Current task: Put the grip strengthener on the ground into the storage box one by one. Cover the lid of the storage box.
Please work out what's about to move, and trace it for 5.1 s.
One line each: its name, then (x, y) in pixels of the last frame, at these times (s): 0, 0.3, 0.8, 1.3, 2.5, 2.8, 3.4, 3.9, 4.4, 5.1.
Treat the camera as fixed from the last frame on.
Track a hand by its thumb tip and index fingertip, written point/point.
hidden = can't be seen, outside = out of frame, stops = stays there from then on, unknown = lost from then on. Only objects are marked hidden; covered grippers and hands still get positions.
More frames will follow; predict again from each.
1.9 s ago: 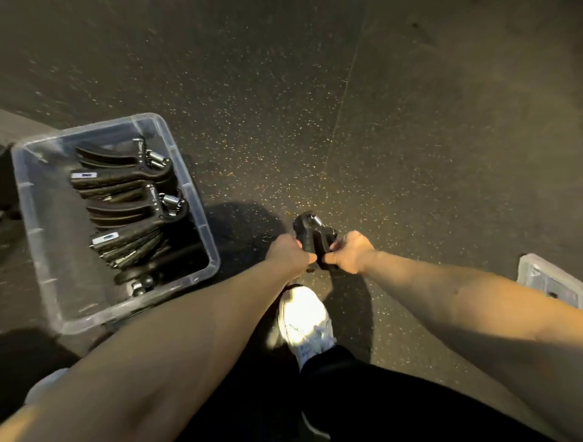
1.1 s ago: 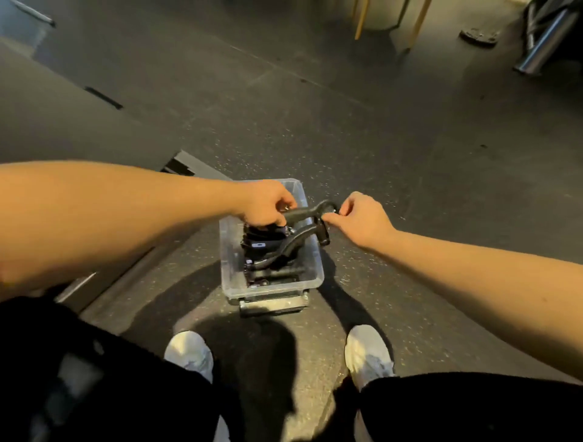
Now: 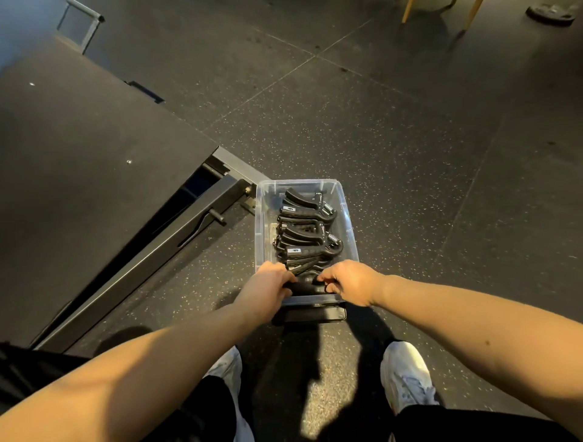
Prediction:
black grip strengthener: (308, 283) (304, 279) (271, 205) (267, 216) (267, 235) (269, 236) (270, 235) (268, 229) (268, 231) hidden
left hand: (290, 287)/(300, 277) (287, 271)/(295, 269) (270, 195)/(265, 185) (270, 211)/(272, 190) (271, 220)/(269, 207) (269, 223)/(268, 208) (268, 223)/(267, 210) (272, 222)/(272, 197) (263, 216)/(259, 188) (306, 220)/(302, 217)
right hand: (333, 285)/(320, 285) (322, 286)/(326, 291) (273, 223)/(273, 223) (268, 239)/(267, 230) (266, 241)/(266, 246) (266, 239)/(269, 244) (262, 241)/(271, 243) (265, 238)/(273, 243) (263, 237)/(260, 243) (368, 240)/(365, 238)

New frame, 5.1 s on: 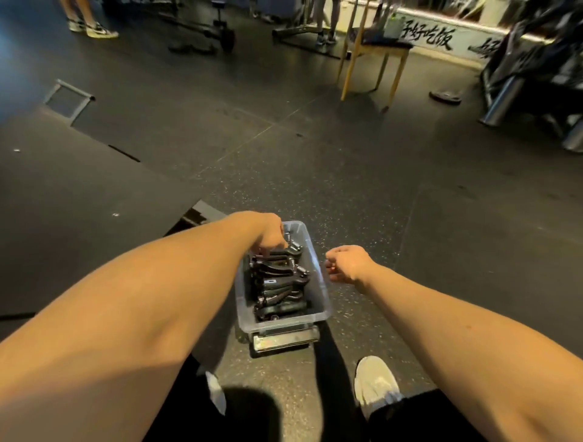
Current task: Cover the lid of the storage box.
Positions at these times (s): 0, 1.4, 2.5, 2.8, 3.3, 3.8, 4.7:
clear box lid with black handle: hidden outside (582, 344) (471, 274) (352, 237) (305, 258) (281, 270)
left hand: (280, 249)/(277, 248) outside (542, 303)/(532, 278) (465, 260)/(444, 257) (320, 230)/(302, 227) (261, 240)/(252, 245) (242, 265)/(239, 266)
right hand: (329, 261)/(327, 259) outside outside (528, 263)/(524, 272) (419, 242)/(415, 240) (357, 282)/(357, 285) (320, 304)/(323, 307)

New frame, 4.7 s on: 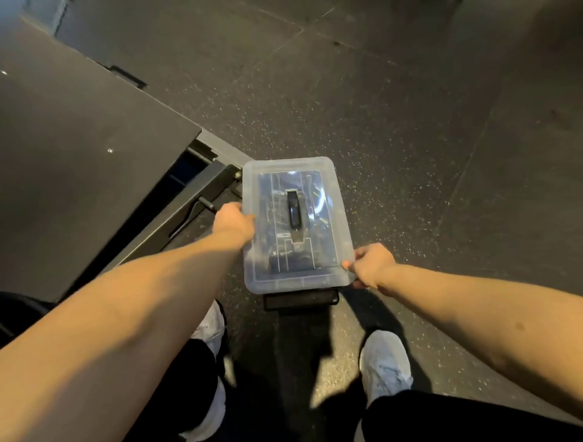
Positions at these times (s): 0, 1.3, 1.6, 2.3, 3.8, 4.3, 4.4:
clear plastic storage box: (296, 235) (309, 240) (321, 231) (327, 245) stops
clear box lid with black handle: (296, 223) (310, 234) (322, 225) (327, 238) stops
left hand: (250, 215)/(248, 216) (250, 200)/(235, 194) (256, 208)/(247, 216) (267, 219)/(255, 232) (267, 219)/(249, 227) (266, 221)/(251, 218) (268, 220)/(252, 219)
right hand: (341, 265)/(346, 268) (342, 275)/(345, 273) (373, 255)/(377, 259) (391, 250)/(397, 257) (391, 252)/(396, 263) stops

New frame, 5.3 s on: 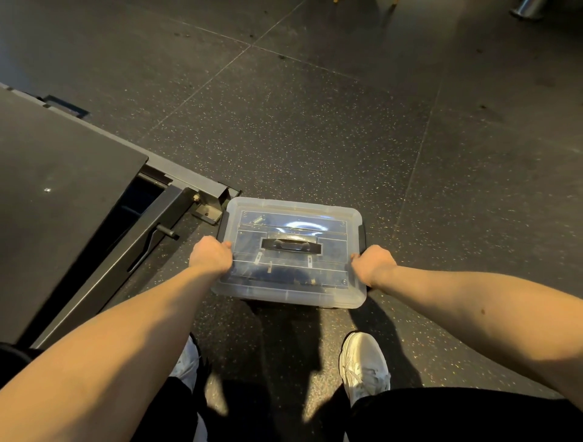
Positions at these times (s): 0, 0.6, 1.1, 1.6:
clear plastic storage box: (291, 258) (290, 257) (410, 280) (468, 310)
clear box lid with black handle: (291, 252) (291, 251) (412, 271) (471, 303)
left hand: (226, 243)/(217, 250) (231, 247)/(222, 239) (354, 249)/(340, 236) (410, 277)/(387, 259)
right hand: (353, 255)/(361, 267) (355, 255)/(361, 267) (482, 300)/(491, 315) (552, 346)/(551, 345)

